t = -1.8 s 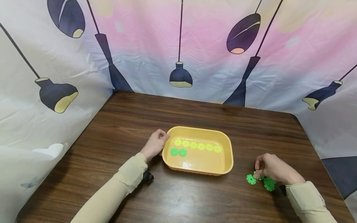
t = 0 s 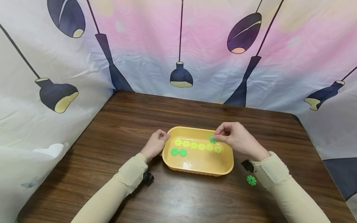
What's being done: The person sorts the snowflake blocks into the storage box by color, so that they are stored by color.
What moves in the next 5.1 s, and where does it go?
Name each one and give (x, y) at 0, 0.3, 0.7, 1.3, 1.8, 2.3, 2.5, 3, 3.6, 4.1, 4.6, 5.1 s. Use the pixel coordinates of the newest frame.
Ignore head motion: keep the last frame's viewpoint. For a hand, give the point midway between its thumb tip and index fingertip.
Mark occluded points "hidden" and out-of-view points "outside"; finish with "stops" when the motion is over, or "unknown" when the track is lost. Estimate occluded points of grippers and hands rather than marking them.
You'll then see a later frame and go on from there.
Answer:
green snowflake block: (213, 139) (201, 137) (192, 145) (192, 153) stops
right hand: (210, 139) (199, 137) (188, 144) (187, 152) (188, 152) (187, 153) (188, 151) (191, 146) (223, 138) (244, 161) (242, 175) (241, 177)

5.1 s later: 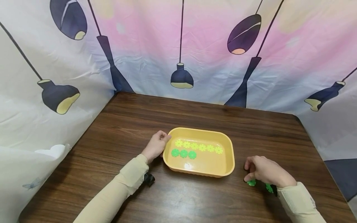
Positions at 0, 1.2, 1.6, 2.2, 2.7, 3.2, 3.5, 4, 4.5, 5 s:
green snowflake block: (252, 181) (249, 178) (249, 179) (250, 174) (243, 149) (223, 149) (215, 150) (207, 155) (203, 155) (201, 157)
right hand: (242, 178) (244, 180) (244, 180) (245, 173) (240, 150) (220, 149) (210, 151) (200, 156) (199, 160) (198, 160)

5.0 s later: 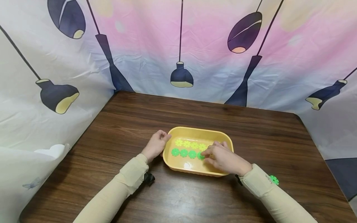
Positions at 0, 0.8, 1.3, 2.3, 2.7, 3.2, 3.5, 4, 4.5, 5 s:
green snowflake block: (274, 180) (274, 180) (274, 180) (267, 179) (266, 179) (263, 177) (256, 168) (237, 148) (217, 152) (213, 155)
right hand: (199, 160) (224, 148) (256, 166) (262, 177) (262, 176) (260, 175) (252, 166) (235, 147) (213, 151) (208, 155)

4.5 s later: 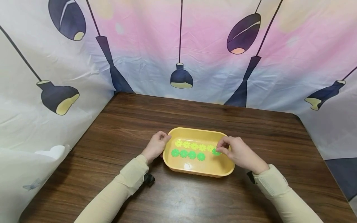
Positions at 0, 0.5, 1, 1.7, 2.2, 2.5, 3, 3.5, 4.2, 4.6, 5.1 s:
green snowflake block: (216, 152) (212, 156) (210, 157) stops
right hand: (213, 151) (207, 156) (205, 157) (205, 155) (213, 150) (225, 148) (246, 154) (265, 172) (263, 179) stops

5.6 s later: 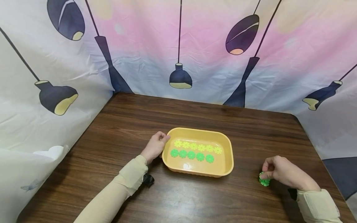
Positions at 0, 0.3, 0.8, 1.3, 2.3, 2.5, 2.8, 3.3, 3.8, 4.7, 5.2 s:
green snowflake block: (263, 176) (258, 167) (244, 151) (225, 151) (219, 159) stops
right hand: (259, 177) (253, 167) (240, 152) (222, 153) (213, 160) (214, 159) (213, 156) (226, 147) (246, 158) (256, 175) (258, 181)

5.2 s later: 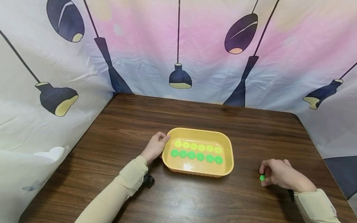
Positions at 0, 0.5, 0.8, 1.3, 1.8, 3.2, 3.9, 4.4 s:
green snowflake block: (263, 178) (262, 177) (261, 177) (256, 175) (247, 158) (210, 153) (205, 164) (205, 166)
right hand: (258, 181) (258, 180) (257, 179) (253, 177) (246, 160) (208, 154) (201, 164) (202, 165)

